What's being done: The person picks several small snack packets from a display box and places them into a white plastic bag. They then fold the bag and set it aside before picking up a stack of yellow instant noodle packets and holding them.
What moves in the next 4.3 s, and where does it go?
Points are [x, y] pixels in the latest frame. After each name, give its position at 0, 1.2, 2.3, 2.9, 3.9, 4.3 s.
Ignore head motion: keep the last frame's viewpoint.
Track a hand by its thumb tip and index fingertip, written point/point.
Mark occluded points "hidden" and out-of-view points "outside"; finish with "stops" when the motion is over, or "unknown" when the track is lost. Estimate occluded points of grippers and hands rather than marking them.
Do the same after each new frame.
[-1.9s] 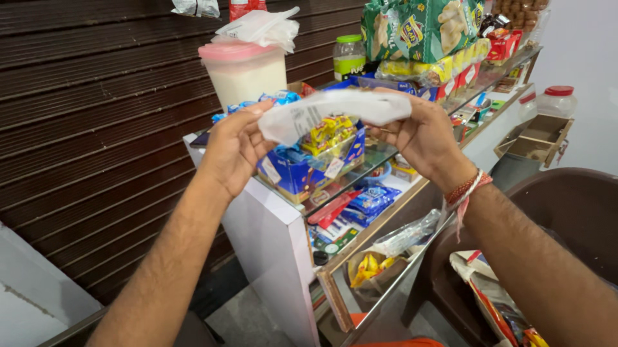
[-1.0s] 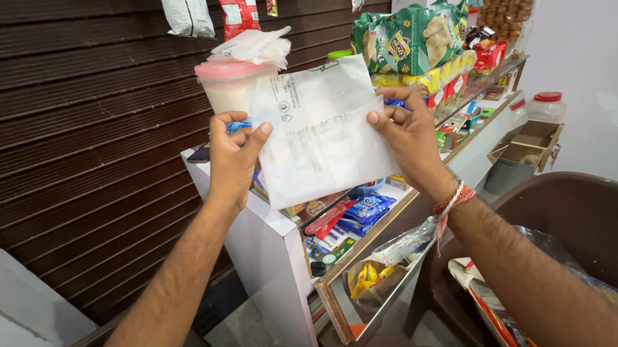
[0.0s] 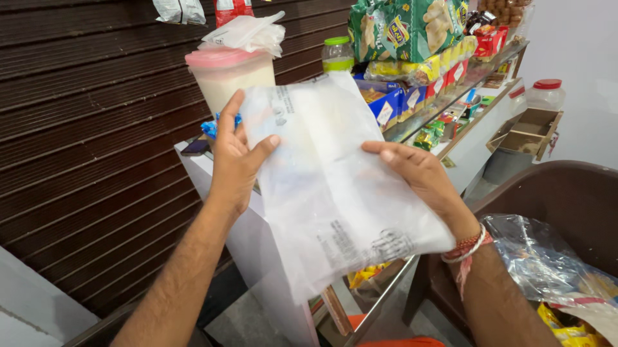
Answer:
white plastic bag: [333, 183] [339, 184] [334, 206] [341, 216] [332, 161] [340, 143]
left hand: [276, 143]/[248, 97] [260, 142]/[258, 142] [309, 160]/[313, 154] [325, 141]/[327, 141] [284, 114]/[283, 105] [306, 157]/[312, 153]
right hand: [384, 155]/[366, 149] [392, 151]/[394, 156] [342, 152]/[339, 158] [333, 148]/[344, 158] [358, 137]/[361, 144] [372, 119]/[367, 124]

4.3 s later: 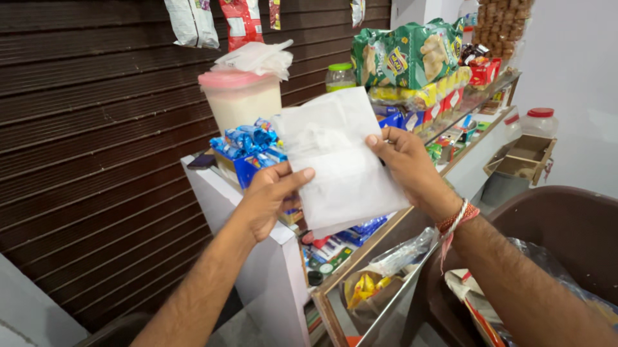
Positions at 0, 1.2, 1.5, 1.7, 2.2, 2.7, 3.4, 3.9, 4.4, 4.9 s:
white plastic bag: [340, 161] [340, 164] [341, 166] [349, 167] [356, 185] [365, 195] [344, 190] [352, 177] [359, 169] [364, 161]
left hand: [308, 173]/[313, 170] [304, 172]/[299, 153] [301, 174]/[298, 163] [288, 169]/[279, 160] [317, 182]/[320, 158] [325, 212]/[333, 169] [306, 184]/[298, 184] [301, 164]/[309, 180] [320, 185]/[319, 185] [321, 174]/[315, 163]
right hand: [370, 139]/[365, 143] [367, 166]/[362, 152] [369, 172]/[363, 156] [377, 169]/[372, 154] [377, 175]/[371, 163] [388, 174]/[382, 157] [410, 169]/[396, 178] [386, 173]/[379, 156] [394, 173]/[388, 148] [394, 176]/[394, 139]

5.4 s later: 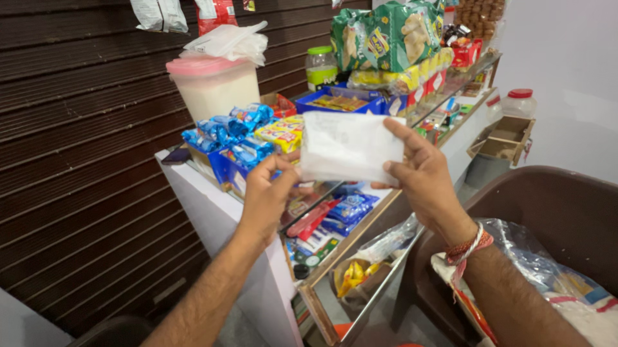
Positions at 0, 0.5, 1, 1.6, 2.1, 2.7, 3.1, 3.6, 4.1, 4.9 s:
white plastic bag: [351, 147] [359, 168] [362, 186] [353, 197] [357, 211] [351, 194] [359, 202] [363, 213] [368, 198] [339, 224]
left hand: [297, 166]/[298, 170] [328, 174]/[330, 166] [316, 194]/[314, 181] [307, 198]/[299, 200] [317, 201]/[303, 193] [317, 198]/[305, 188] [341, 208]/[333, 209] [349, 216]/[354, 216] [352, 217]/[352, 231] [318, 202]/[332, 202]
right hand: [385, 165]/[386, 120] [388, 189]/[391, 159] [385, 208]/[397, 182] [380, 219]/[394, 185] [394, 225]/[398, 191] [364, 215]/[361, 201] [361, 214]/[369, 198] [374, 215]/[366, 211] [374, 219]/[376, 205] [360, 255]/[355, 239]

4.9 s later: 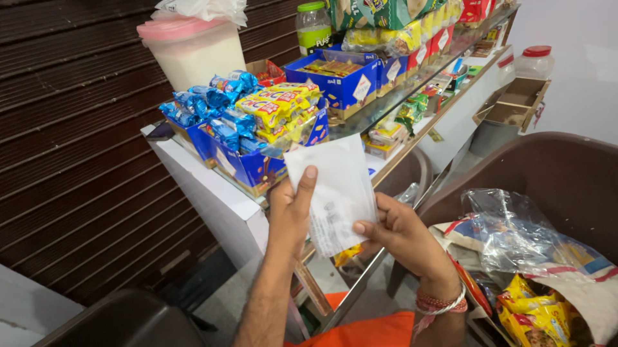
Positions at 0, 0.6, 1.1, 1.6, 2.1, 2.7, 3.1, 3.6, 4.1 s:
white plastic bag: [333, 195] [353, 234] [361, 221] [366, 188] [383, 185] [410, 176] [401, 182] [441, 212] [453, 234]
left hand: [310, 172]/[325, 171] [343, 187]/[354, 194] [350, 198]/[358, 197] [335, 196]/[331, 183] [354, 199]/[356, 191] [379, 202]/[382, 198] [368, 197]/[372, 196] [426, 223]/[429, 224] [441, 240]/[441, 240]
right hand: [356, 226]/[351, 209] [380, 180]/[375, 177] [386, 182]/[390, 172] [416, 179]/[421, 166] [431, 187]/[429, 184] [462, 191]/[457, 192] [440, 199]/[439, 198] [475, 229]/[474, 226] [481, 251]/[493, 236]

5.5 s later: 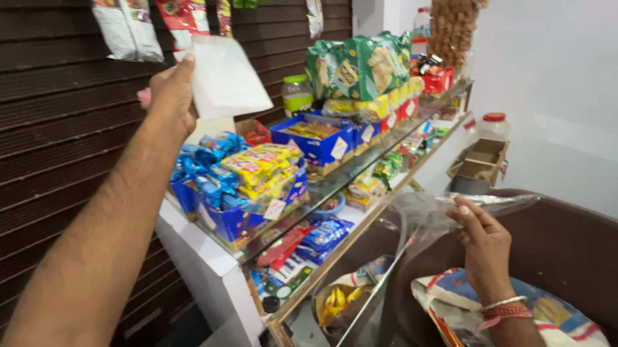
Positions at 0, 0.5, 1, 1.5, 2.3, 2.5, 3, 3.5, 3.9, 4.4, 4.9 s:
white plastic bag: [227, 77] [165, 41] [177, 25] [192, 40] [186, 26] [201, 49] [198, 49] [194, 68] [189, 40] [189, 42] [178, 46]
clear plastic bag: [454, 210] [419, 170] [408, 170] [402, 191] [423, 212] [429, 218] [430, 237] [426, 236] [428, 244] [425, 246] [417, 241]
left hand: [189, 54]/[202, 62] [125, 7]/[139, 33] [128, 8]/[125, 11] [146, 23]/[129, 18] [176, 45]/[166, 45] [185, 55]/[169, 48] [209, 82]/[187, 64] [222, 122]/[195, 77] [208, 66]/[194, 72] [199, 69]/[188, 68] [190, 78]/[177, 66]
right hand: [464, 211]/[458, 201] [415, 186]/[410, 169] [405, 189]/[400, 170] [407, 216]/[401, 197] [421, 236]/[417, 223] [429, 246]/[424, 232] [436, 261]/[428, 243] [431, 260]/[425, 240] [427, 263]/[421, 241] [422, 272]/[416, 249] [429, 262]/[425, 248]

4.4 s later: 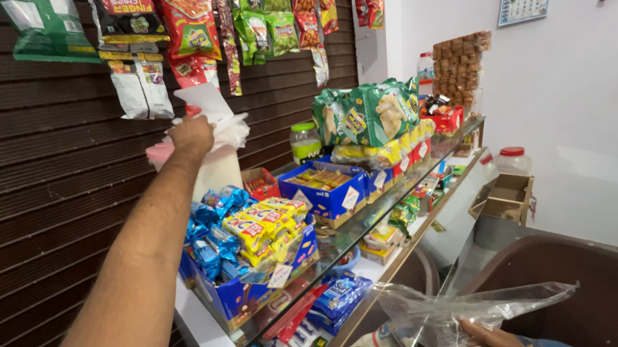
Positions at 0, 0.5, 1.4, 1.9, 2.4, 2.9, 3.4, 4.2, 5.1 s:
white plastic bag: [205, 104] [193, 110] [204, 105] [198, 105] [189, 108] [191, 110] [180, 103] [196, 143] [196, 143]
clear plastic bag: [464, 308] [455, 307] [472, 311] [465, 321] [460, 314] [459, 314] [442, 300] [407, 324] [435, 339]
left hand: [213, 127]/[203, 126] [204, 137]/[192, 126] [208, 133]/[203, 127] [199, 129]/[194, 126] [185, 133]/[177, 125] [190, 137]/[172, 125] [183, 127]/[164, 114] [358, 326]/[357, 301] [361, 297]/[370, 306]
right hand: [464, 343]/[453, 313] [474, 336]/[467, 317] [464, 340]/[451, 316] [459, 339]/[447, 318] [454, 341]/[441, 323] [454, 341]/[442, 326] [460, 334]/[450, 315] [446, 308]/[435, 267] [525, 333]/[533, 298]

